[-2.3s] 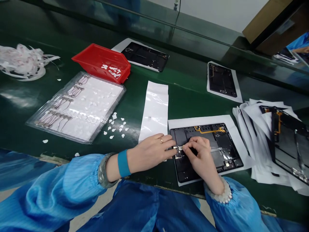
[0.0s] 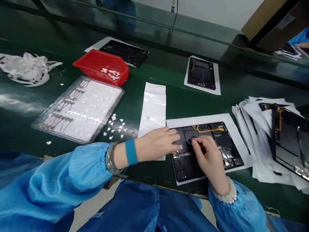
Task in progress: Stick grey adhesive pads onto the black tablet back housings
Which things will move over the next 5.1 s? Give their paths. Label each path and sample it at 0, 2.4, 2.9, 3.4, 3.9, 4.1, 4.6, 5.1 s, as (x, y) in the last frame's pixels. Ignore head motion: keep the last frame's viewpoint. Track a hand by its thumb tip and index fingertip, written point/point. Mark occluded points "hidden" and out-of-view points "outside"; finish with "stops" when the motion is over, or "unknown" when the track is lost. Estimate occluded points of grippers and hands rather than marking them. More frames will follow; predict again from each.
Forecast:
black tablet housing on white sheet: (201, 73) (196, 66) (207, 149) (205, 144) stops
grey adhesive pad: (180, 148) (173, 145) hidden hidden hidden hidden hidden hidden
grey adhesive pad: hidden hidden hidden hidden (165, 139) (185, 152) (183, 152) (182, 152)
left hand: (174, 153)/(175, 148) (164, 130)/(165, 127) (157, 152)/(158, 138) (153, 134)/(148, 136) (153, 137)/(153, 134) (165, 148)/(167, 146) (173, 155)/(178, 154) (174, 155)/(178, 154)
right hand: (195, 142)/(192, 142) (210, 60)/(207, 64) (216, 175)/(216, 175) (167, 148)/(165, 148) (170, 138)/(171, 142) (188, 148)/(192, 154) (187, 148)/(186, 153) (186, 148)/(186, 154)

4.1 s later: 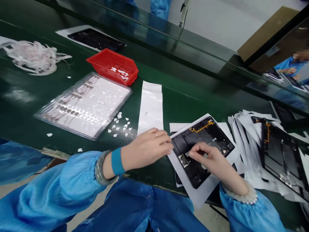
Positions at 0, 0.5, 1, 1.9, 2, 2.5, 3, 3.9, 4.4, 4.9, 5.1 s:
left hand: (170, 149)/(170, 147) (176, 157)/(180, 156) (176, 157)/(180, 156) (180, 158)/(181, 158) (181, 157)/(181, 158) (180, 154)/(184, 155) (180, 157)/(184, 155) (180, 160)/(186, 156) (69, 115)/(71, 110) (61, 114)/(59, 121) (50, 105)/(58, 112)
right hand: (190, 151)/(194, 157) (188, 151)/(187, 156) (187, 151)/(187, 156) (189, 150)/(189, 156) (194, 148)/(192, 148) (196, 147)/(193, 147) (196, 147)/(193, 149) (196, 152)/(194, 150) unknown

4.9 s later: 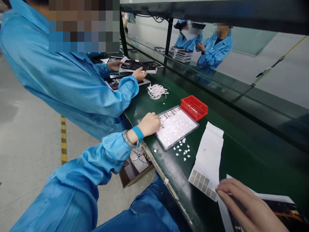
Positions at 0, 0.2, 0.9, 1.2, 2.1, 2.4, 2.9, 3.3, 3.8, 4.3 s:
small wired component: hidden (162, 117) (173, 129) (171, 131) (176, 128) (189, 137) (207, 145) (200, 144) (191, 139) (218, 162)
left hand: (159, 124)/(156, 128) (164, 120)/(162, 124) (172, 128)/(175, 127) (171, 130)/(172, 130) (173, 128)/(179, 125) (187, 128)/(188, 130) (207, 143)/(197, 138) (198, 143)/(193, 139) (190, 140)/(188, 141) (214, 162)/(208, 163)
right hand: (219, 192)/(216, 193) (196, 160)/(193, 165) (172, 128)/(173, 132) (170, 131)/(171, 133) (175, 127)/(178, 130) (196, 132)/(197, 137) (215, 141)/(212, 142) (199, 148)/(199, 152) (192, 143)/(191, 146) (218, 164)/(220, 171)

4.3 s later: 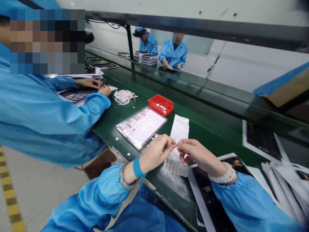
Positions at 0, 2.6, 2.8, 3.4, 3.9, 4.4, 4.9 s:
black tablet housing on white sheet: (225, 192) (224, 192) (223, 191) (247, 103) (192, 106) stops
grey adhesive pad: hidden (217, 188) (217, 188) (214, 107) hidden hidden hidden
small wired component: (176, 144) hidden hidden hidden hidden (228, 201) (265, 228)
left hand: (173, 145)/(168, 147) (174, 139)/(174, 136) (199, 172)/(201, 175) (205, 190)/(210, 194) (197, 166)/(204, 167) (224, 200)/(226, 192) (228, 230)/(223, 229)
right hand: (177, 146)/(179, 151) (271, 188)/(266, 188) (268, 184)/(263, 186) (308, 104)/(301, 106) (212, 115)/(209, 116) (228, 201)/(227, 204) (272, 227)/outside

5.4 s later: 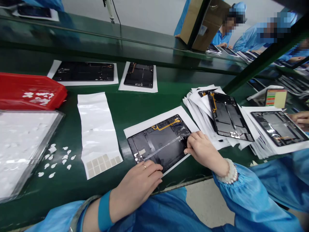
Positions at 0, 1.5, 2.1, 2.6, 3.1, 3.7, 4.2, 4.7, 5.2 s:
black tablet housing on white sheet: (162, 144) hidden (157, 79) stops
black tablet housing on white sheet: (140, 75) (140, 75) (115, 70) (154, 97) (161, 135) stops
grey adhesive pad: hidden hidden hidden hidden hidden (103, 154) (128, 138) (142, 147) (145, 146)

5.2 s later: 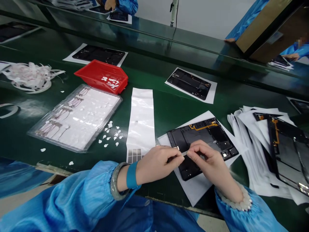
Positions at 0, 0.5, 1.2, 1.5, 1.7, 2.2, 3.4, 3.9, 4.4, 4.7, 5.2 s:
grey adhesive pad: (184, 153) (179, 152) (178, 152) (178, 152) (178, 152) (180, 151) (178, 155) (174, 158) (174, 158) hidden hidden
small wired component: hidden hidden hidden hidden hidden hidden hidden hidden hidden (45, 125) (72, 142)
left hand: (182, 157)/(177, 162) (172, 163)/(176, 161) (169, 159)/(174, 156) (171, 159)/(176, 153) (170, 158)/(178, 152) (175, 159)/(178, 154) (174, 163)/(178, 150) (65, 131)/(63, 132) (62, 136)/(58, 141) (50, 129)/(56, 134) (69, 149)/(76, 145)
right hand: (190, 150)/(191, 155) (182, 149)/(183, 155) (181, 149)/(182, 155) (181, 149)/(182, 155) (181, 149)/(182, 155) (190, 142)/(189, 144) (190, 147)/(191, 146) unknown

